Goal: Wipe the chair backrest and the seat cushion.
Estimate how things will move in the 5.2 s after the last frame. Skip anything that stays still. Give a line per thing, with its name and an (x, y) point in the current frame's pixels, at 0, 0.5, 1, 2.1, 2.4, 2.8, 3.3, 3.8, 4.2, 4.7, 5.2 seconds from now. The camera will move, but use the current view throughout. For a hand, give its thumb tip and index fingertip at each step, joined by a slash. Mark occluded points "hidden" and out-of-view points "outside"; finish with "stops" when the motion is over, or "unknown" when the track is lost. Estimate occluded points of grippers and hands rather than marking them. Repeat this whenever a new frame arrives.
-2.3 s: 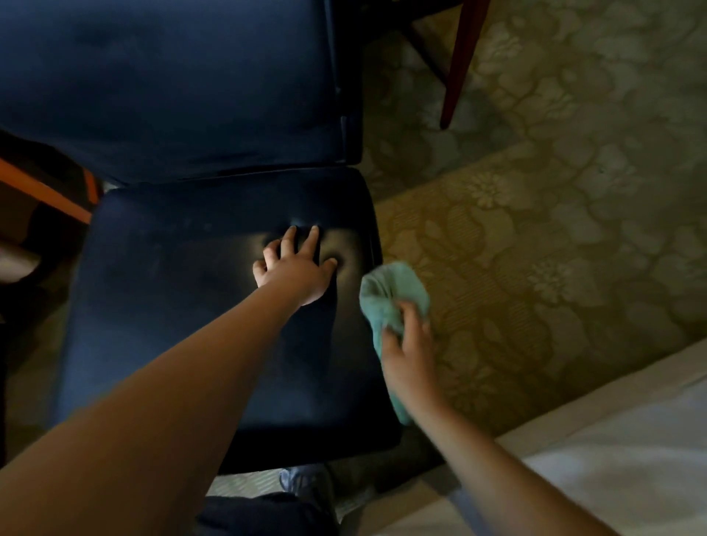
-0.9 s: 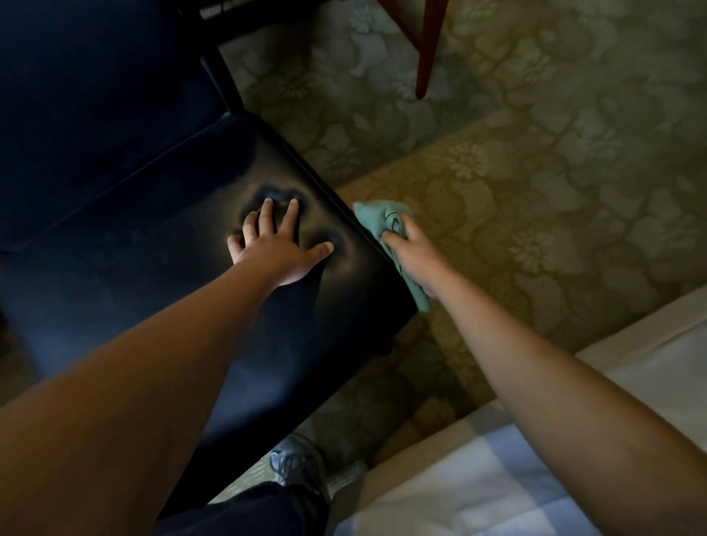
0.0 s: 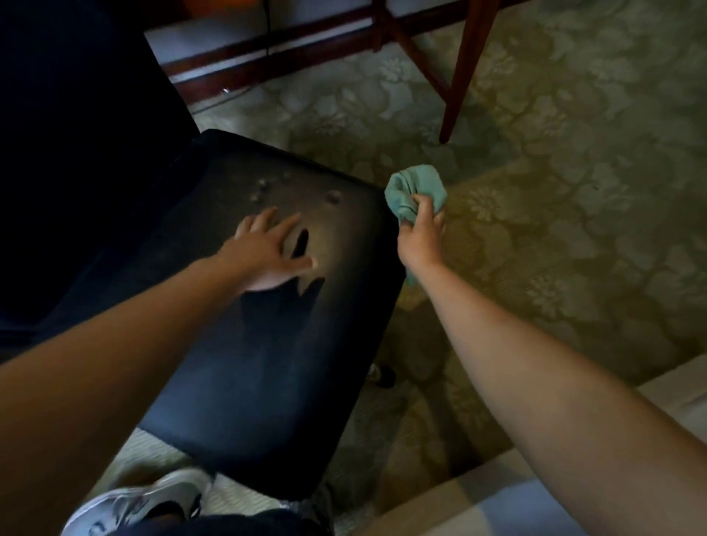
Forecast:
green cleaning cloth: (414, 190) (396, 252) (390, 294) (373, 235) (315, 311) (376, 286) (423, 248) (405, 251) (337, 373) (352, 378) (360, 334)
black leather swivel chair: (193, 260) (189, 275) (191, 277) (174, 302) (184, 289) (192, 290) (196, 288) (192, 290) (183, 277) (176, 298) (162, 308)
left hand: (317, 257)/(297, 208) (303, 285)/(285, 238) (309, 262)/(277, 225) (306, 313)/(311, 270) (295, 308)/(298, 264) (337, 292)/(337, 251) (338, 291)/(337, 251) (332, 287)/(332, 250) (295, 309)/(315, 267) (292, 330)/(317, 279) (297, 334)/(319, 287)
right hand: (404, 220)/(410, 198) (383, 281)/(392, 261) (386, 336)/(388, 305) (375, 278)/(375, 244) (340, 335)/(321, 311) (353, 334)/(366, 299) (413, 252)/(434, 244) (390, 268)/(413, 246) (305, 427)/(322, 387) (329, 392)/(330, 390) (366, 311)/(355, 315)

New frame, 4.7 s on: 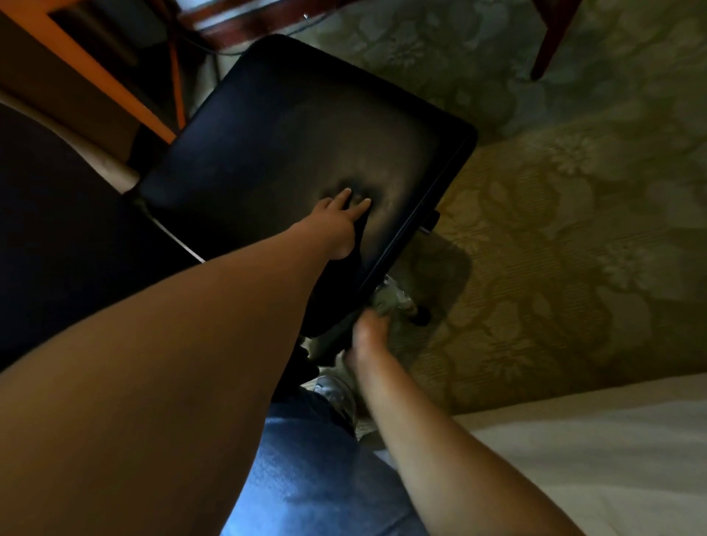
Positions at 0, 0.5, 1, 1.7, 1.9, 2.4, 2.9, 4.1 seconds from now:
green cleaning cloth: (387, 296) (399, 257) (413, 218) (287, 373) (255, 437) outside hidden hidden
black leather swivel chair: (243, 199) (232, 205) (204, 198) (204, 198) (181, 219) (147, 227) (204, 209) (310, 165)
left hand: (337, 239)/(366, 198) (341, 242)/(366, 205) (320, 225)/(349, 164) unknown
right hand: (363, 302)/(365, 305) (408, 235)/(398, 240) (434, 198)/(409, 190) (290, 333)/(249, 357) (249, 402)/(204, 419) outside unknown

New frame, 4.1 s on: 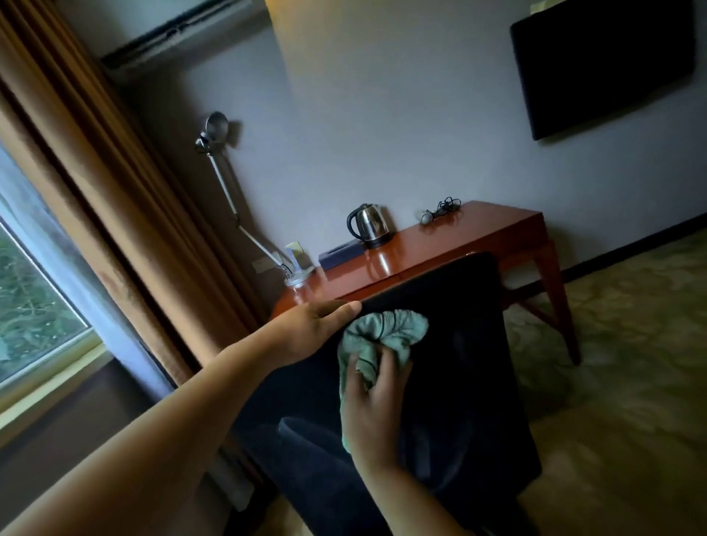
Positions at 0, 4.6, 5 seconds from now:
green cleaning cloth: (378, 340) (315, 357) (304, 412)
black leather swivel chair: (414, 403) (433, 374) (426, 375)
left hand: (357, 304)/(359, 307) (320, 312)/(322, 312) (333, 348)/(331, 341)
right hand: (351, 359)/(365, 335) (303, 411)/(297, 369) (294, 460)/(290, 427)

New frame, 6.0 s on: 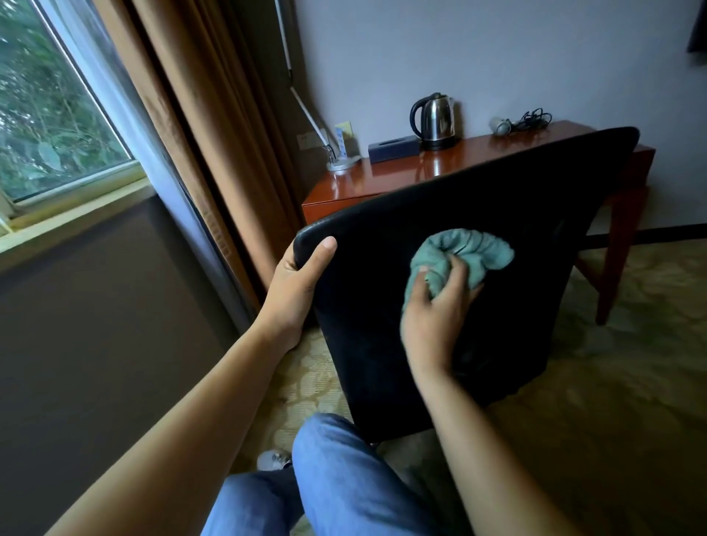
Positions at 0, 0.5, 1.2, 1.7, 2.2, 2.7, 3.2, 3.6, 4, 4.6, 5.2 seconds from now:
green cleaning cloth: (455, 254) (456, 238) (499, 248) (414, 279) (444, 281) (533, 219) (596, 225) (436, 280) (532, 268) (587, 256) (568, 276)
black leather swivel chair: (453, 287) (436, 292) (432, 294) (437, 290) (433, 287) (429, 291) (429, 291) (425, 289) (428, 287) stops
left hand: (334, 242)/(337, 234) (306, 237)/(309, 232) (394, 241)/(388, 191) (383, 237)/(370, 194) (393, 237)/(371, 196) (390, 235)/(365, 199) (378, 236)/(364, 199) (376, 236)/(361, 201) (379, 236)/(365, 199) (410, 246)/(427, 207) (408, 250)/(423, 208)
right hand: (422, 277)/(438, 257) (438, 265)/(446, 235) (485, 252)/(502, 234) (408, 305)/(413, 271) (425, 298)/(444, 276) (492, 234)/(514, 216) (585, 222)/(615, 208) (422, 310)/(428, 276) (507, 275)/(531, 260) (566, 260)/(593, 245) (557, 278)/(582, 266)

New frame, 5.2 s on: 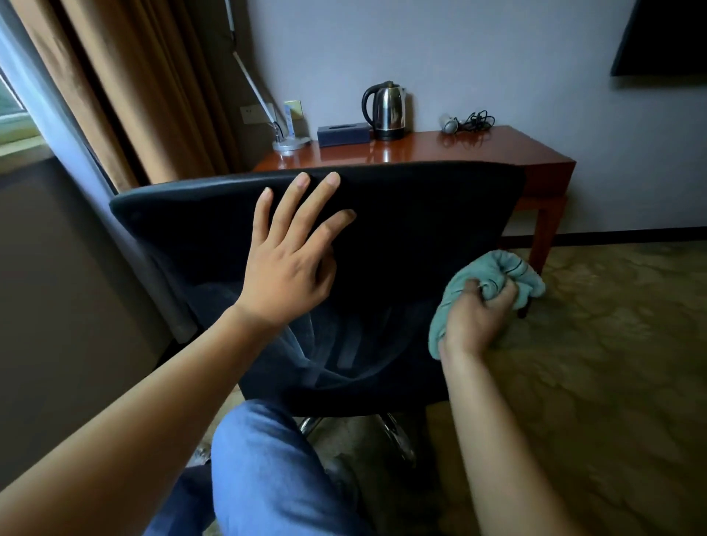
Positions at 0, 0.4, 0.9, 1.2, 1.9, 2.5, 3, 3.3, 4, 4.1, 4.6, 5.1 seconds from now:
green cleaning cloth: (484, 280) (351, 336) (346, 340) (439, 319) (466, 321) (459, 293) (446, 281) (469, 251) (477, 270) (461, 293) (493, 289) (403, 369)
black leather swivel chair: (342, 285) (341, 281) (348, 280) (342, 279) (336, 279) (337, 280) (344, 283) (347, 282) (348, 279) (349, 278) (355, 277) (355, 276)
left hand: (323, 247)/(339, 202) (319, 247)/(338, 207) (323, 246)/(341, 207) (314, 247)/(327, 206) (305, 251)/(314, 209) (308, 253)/(310, 212) (325, 255)/(331, 208) (326, 256)/(336, 208) (327, 258)/(337, 211) (328, 257)/(339, 211) (335, 256)/(345, 209) (337, 256)/(346, 214)
right hand: (474, 281)/(497, 271) (353, 323)/(382, 313) (340, 335)/(365, 325) (435, 309)/(460, 296) (462, 314)/(493, 305) (461, 283)/(486, 271) (455, 268)/(483, 259) (469, 246)/(495, 226) (487, 266)/(521, 264) (475, 286)/(505, 284) (502, 273)/(517, 268) (426, 347)/(412, 353)

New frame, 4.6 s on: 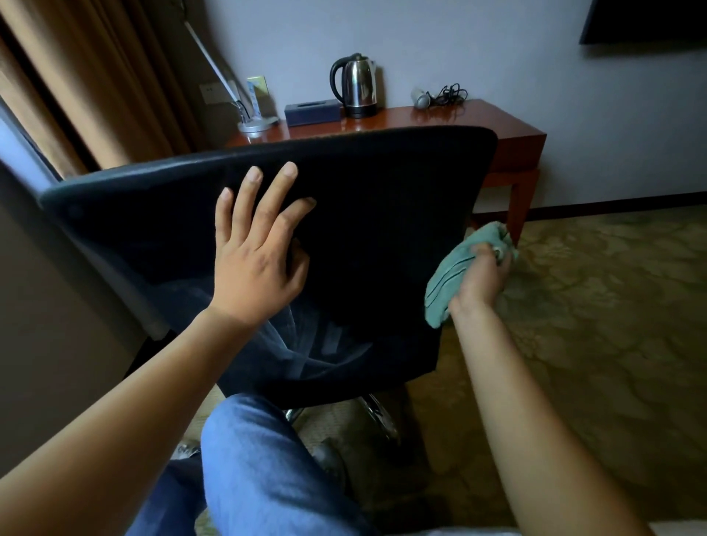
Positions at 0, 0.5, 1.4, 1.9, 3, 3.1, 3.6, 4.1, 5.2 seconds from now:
green cleaning cloth: (464, 267) (379, 352) (367, 297) (335, 368) (293, 299) (312, 317) (389, 261) (385, 267) (213, 323)
black leather swivel chair: (315, 263) (315, 262) (325, 250) (322, 255) (299, 253) (297, 254) (302, 276) (294, 278) (313, 268)
left hand: (293, 242)/(298, 190) (295, 242)/(300, 196) (305, 241)/(322, 201) (295, 247)/(314, 209) (211, 225)/(208, 181) (210, 226)/(211, 178) (234, 234)/(234, 179) (180, 214)/(151, 174) (178, 236)/(149, 194)
right hand: (472, 250)/(487, 244) (400, 329)/(387, 335) (385, 282)/(388, 279) (362, 348)/(357, 358) (302, 290)/(340, 284) (312, 307)/(347, 300) (375, 260)/(391, 249) (385, 258)/(413, 241) (203, 331)/(235, 305)

